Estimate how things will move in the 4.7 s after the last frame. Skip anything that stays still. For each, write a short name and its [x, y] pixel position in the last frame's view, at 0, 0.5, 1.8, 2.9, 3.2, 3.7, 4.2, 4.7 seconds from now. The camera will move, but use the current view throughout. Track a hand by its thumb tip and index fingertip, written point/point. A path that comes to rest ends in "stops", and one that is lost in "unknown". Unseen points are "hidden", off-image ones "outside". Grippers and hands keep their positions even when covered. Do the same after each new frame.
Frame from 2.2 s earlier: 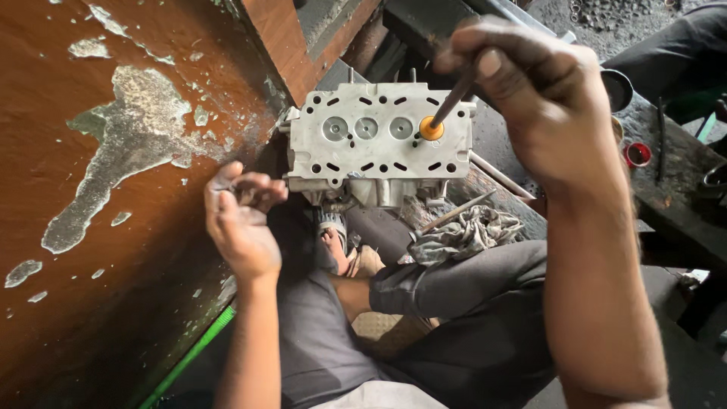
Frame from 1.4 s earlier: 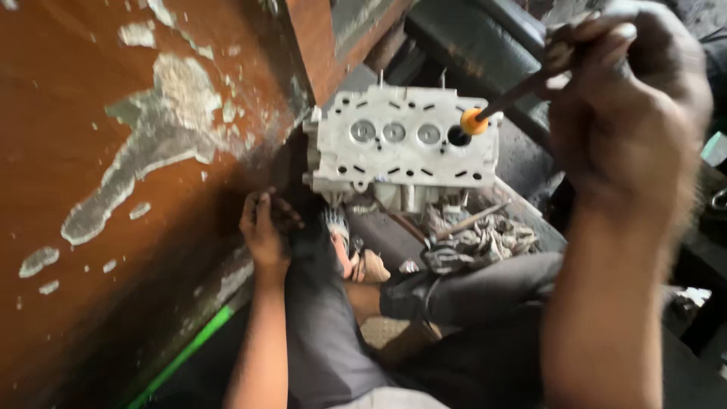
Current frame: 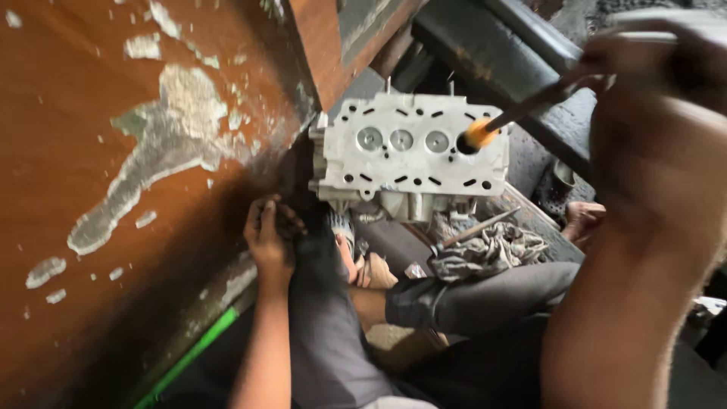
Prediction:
valve lapping stick with orange suction cup: [534, 102] [502, 100] [521, 109] [515, 108] [518, 110] [521, 105] [538, 102] [555, 91]
left hand: [269, 198]/[277, 193] [291, 209]/[280, 197] [409, 216]/[407, 170] [424, 149]/[451, 131] [432, 151]/[454, 140] [436, 148]/[453, 146] [431, 156]/[458, 147] [405, 163]/[439, 130]
right hand: [563, 67]/[575, 43] [567, 49]/[559, 92] [519, 115]/[555, 63] [507, 117]/[552, 70] [503, 119]/[558, 62] [517, 100]/[525, 89] [557, 91]/[564, 74] [541, 92]/[544, 82]

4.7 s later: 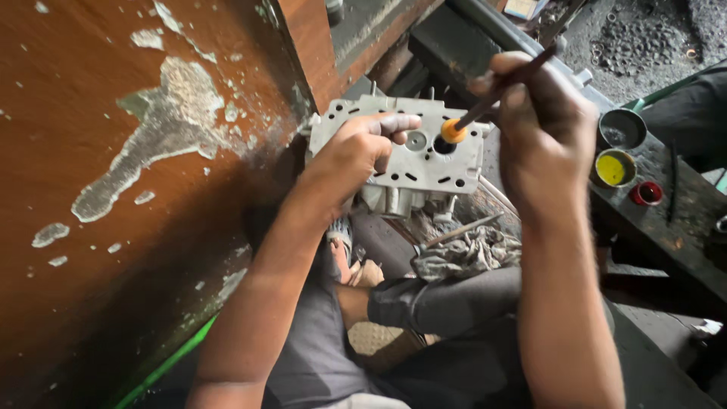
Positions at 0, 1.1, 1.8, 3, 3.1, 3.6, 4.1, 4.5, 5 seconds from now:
valve lapping stick with orange suction cup: [498, 93] [466, 112] [454, 136] [464, 97] [455, 114] [465, 112] [475, 110] [478, 111] [474, 103]
left hand: [381, 159]/[415, 132] [444, 273]/[444, 268] [438, 290]/[448, 271] [483, 44]/outside [494, 29]/outside [516, 98]/outside [468, 63]/[498, 27] [483, 108]/[490, 33] [475, 80]/[486, 21]
right hand: [487, 95]/[487, 85] [483, 54]/[476, 54] [480, 49]/[468, 98] [534, 43]/[494, 40] [526, 49]/[491, 44] [538, 47]/[507, 23] [556, 25]/[526, 21] [551, 14]/[520, 21] [535, 17]/[507, 39]

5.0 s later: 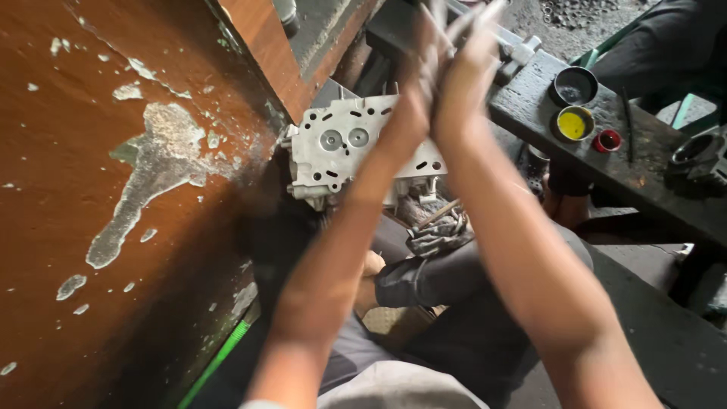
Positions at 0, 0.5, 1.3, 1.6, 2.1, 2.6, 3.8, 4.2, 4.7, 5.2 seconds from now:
valve lapping stick with orange suction cup: [442, 91] [436, 84] [415, 83] [408, 83] [428, 104] [429, 103] [431, 107] [432, 77] [418, 77] [432, 100]
left hand: [439, 72]/[440, 12] [322, 124]/[337, 76] [478, 36]/outside [426, 16]/outside [420, 36]/outside [249, 214]/[266, 200] [279, 212]/[269, 203] [279, 208]/[268, 199] stops
right hand: [485, 1]/[462, 24] outside/[456, 15] [507, 16]/[474, 13] [469, 34]/[438, 14] [470, 53]/[446, 33] [452, 86]/[443, 74] [456, 78]/[464, 72] [445, 22]/[436, 37] [447, 55]/[451, 47] [446, 92]/[457, 71]

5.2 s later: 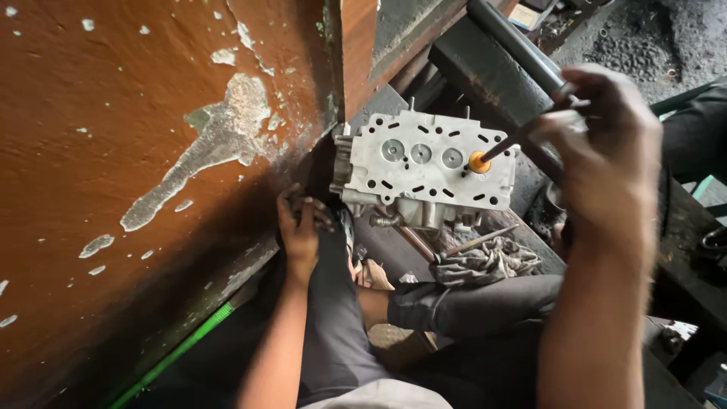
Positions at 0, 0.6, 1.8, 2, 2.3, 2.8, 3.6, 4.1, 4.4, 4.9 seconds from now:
valve lapping stick with orange suction cup: [523, 134] [533, 123] [552, 132] [525, 142] [518, 121] [559, 121] [525, 128] [531, 129] [520, 140] [535, 132]
left hand: [310, 197]/[300, 183] [311, 199]/[301, 185] [305, 196]/[295, 183] [305, 197]/[296, 184] [304, 196]/[296, 183] [301, 196]/[292, 183] [300, 199]/[291, 185] [301, 200]/[293, 188] [302, 201]/[296, 188] [445, 294]/[446, 268]
right hand: [543, 131]/[560, 112] [585, 101]/[585, 105] [606, 82]/[593, 82] [583, 90]/[591, 103] [588, 66]/[577, 76] [584, 89]/[600, 72] [585, 77]/[570, 88] [578, 79]/[580, 122] [644, 49]/[605, 109] [607, 100]/[562, 115]

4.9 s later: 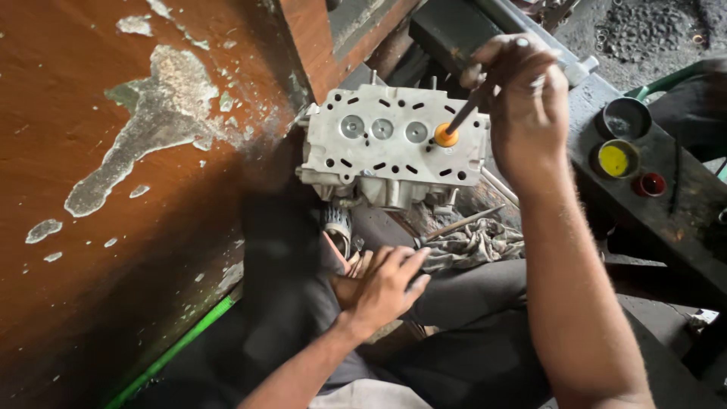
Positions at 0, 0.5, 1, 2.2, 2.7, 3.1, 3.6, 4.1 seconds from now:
left hand: [423, 280]/[424, 254] [457, 267]/[455, 258] [403, 236]/[376, 205] [405, 226]/[356, 180] [408, 225]/[358, 180] [410, 226]/[362, 181] [412, 228]/[367, 183] [408, 229]/[381, 188]
right hand: [533, 57]/[502, 81] [491, 99]/[500, 87] [474, 114]/[503, 68] [457, 117]/[499, 74] [456, 116]/[497, 73] [456, 115]/[496, 73] [455, 116]/[493, 72] [465, 116]/[491, 73]

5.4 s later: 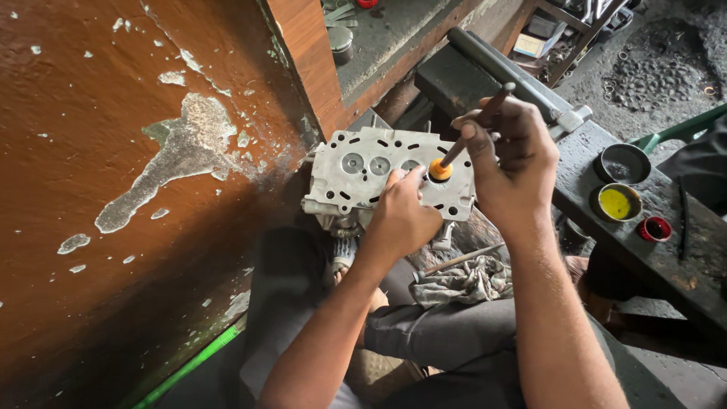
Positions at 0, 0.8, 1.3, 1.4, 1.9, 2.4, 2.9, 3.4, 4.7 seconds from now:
valve lapping stick with orange suction cup: [471, 130] [463, 141] [464, 131] [464, 131] [460, 139] [459, 142] [460, 140] [458, 140] [485, 124]
left hand: [425, 205]/[423, 169] [422, 205]/[421, 168] [425, 202]/[420, 166] [424, 201]/[423, 165] [414, 301]/[423, 268] [401, 267]/[369, 220] [399, 259]/[386, 220] [394, 231]/[410, 181] [430, 226]/[413, 172]
right hand: [469, 128]/[485, 105] [456, 138]/[476, 107] [463, 133]/[467, 107] [463, 133]/[466, 109] [450, 142]/[471, 105] [435, 146]/[468, 121] [435, 145]/[462, 126] [451, 146]/[462, 110] [486, 130]/[490, 99]

